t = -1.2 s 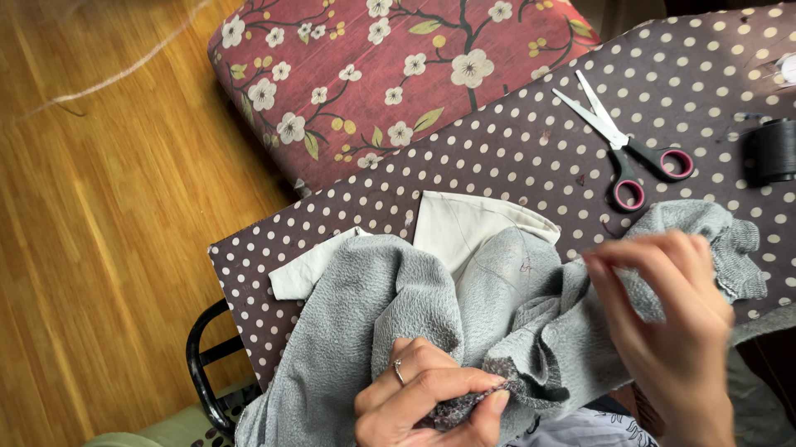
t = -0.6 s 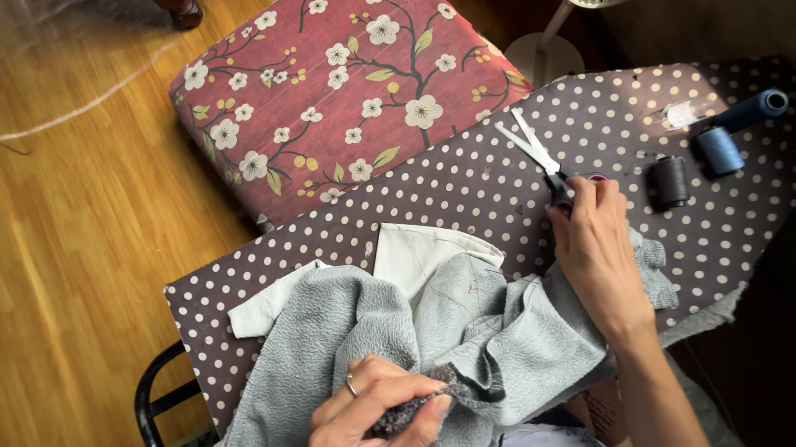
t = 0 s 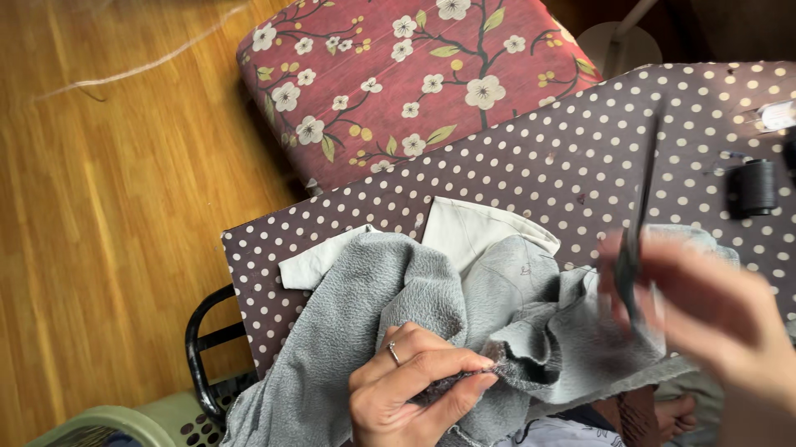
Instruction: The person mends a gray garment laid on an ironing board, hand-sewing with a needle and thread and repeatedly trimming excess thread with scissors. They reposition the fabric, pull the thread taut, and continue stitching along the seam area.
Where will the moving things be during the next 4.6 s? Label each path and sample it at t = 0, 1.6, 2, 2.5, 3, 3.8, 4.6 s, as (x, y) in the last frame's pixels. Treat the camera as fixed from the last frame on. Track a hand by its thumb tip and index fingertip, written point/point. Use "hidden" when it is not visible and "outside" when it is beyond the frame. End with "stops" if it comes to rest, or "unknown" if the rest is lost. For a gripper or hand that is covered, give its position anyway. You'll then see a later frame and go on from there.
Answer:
black and pink-handled scissors: (632, 242) hidden (583, 417) (583, 414) (584, 418) (577, 417) (569, 415)

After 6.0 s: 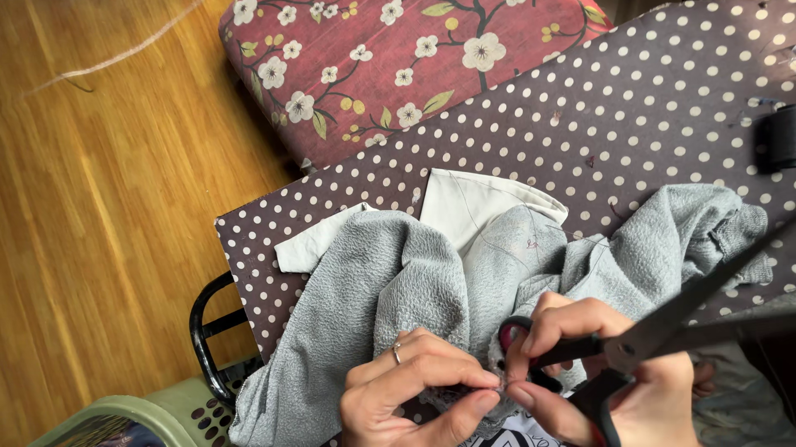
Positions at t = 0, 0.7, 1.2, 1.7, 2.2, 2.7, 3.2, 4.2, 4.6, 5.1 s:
black and pink-handled scissors: (626, 350) (627, 356) (624, 397) (607, 318) (597, 343) (661, 380) (645, 343) (514, 351) (479, 354) (626, 313)
gray textured garment: (485, 304) (487, 301) (488, 306) (486, 305) (484, 309) (491, 311) (487, 313) (467, 310) (473, 321) (465, 332)
left hand: (494, 391)/(481, 376) (483, 382)/(483, 377) (479, 389)/(477, 386) (495, 394)/(499, 399) (478, 379)/(479, 378) (500, 412)/(484, 385) (483, 387)/(471, 377) (423, 346)/(418, 344) (426, 356)/(431, 352) (491, 201)/(476, 207)
right hand: (511, 388)/(534, 348) (505, 391)/(532, 345) (503, 403)/(530, 365) (515, 393)/(529, 346) (508, 396)/(525, 344) (532, 398)/(563, 355) (527, 392)/(557, 342) unknown

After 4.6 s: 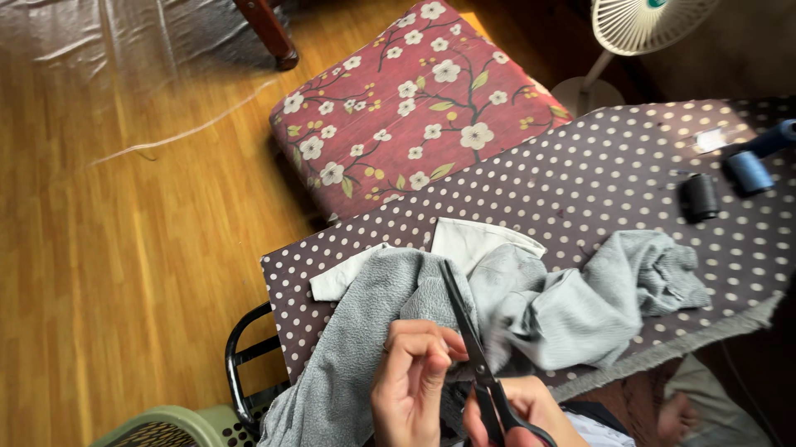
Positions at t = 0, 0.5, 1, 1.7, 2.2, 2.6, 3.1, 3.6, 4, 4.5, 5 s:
black and pink-handled scissors: (483, 371) (598, 333) (621, 333) (581, 308) (547, 419) (524, 400) (496, 376) (491, 364) (505, 360) (646, 316) (588, 347)
gray textured garment: (479, 329) (473, 338) (473, 338) (480, 322) (487, 313) (493, 314) (497, 311) (495, 309) (495, 315) (506, 311) (516, 315)
left hand: (443, 356)/(446, 357) (489, 244)/(477, 249) (497, 360)/(498, 323) (490, 339)/(479, 329) (475, 307)/(458, 305) (471, 307)/(452, 305) (481, 318)/(460, 316) (477, 314)/(460, 312) (481, 323)/(465, 320) (518, 245)/(508, 243) (510, 301)/(506, 287)
right hand: (524, 433)/(483, 437) (546, 366)/(546, 347) (545, 380)/(556, 324) (513, 353)/(525, 317) outside unknown

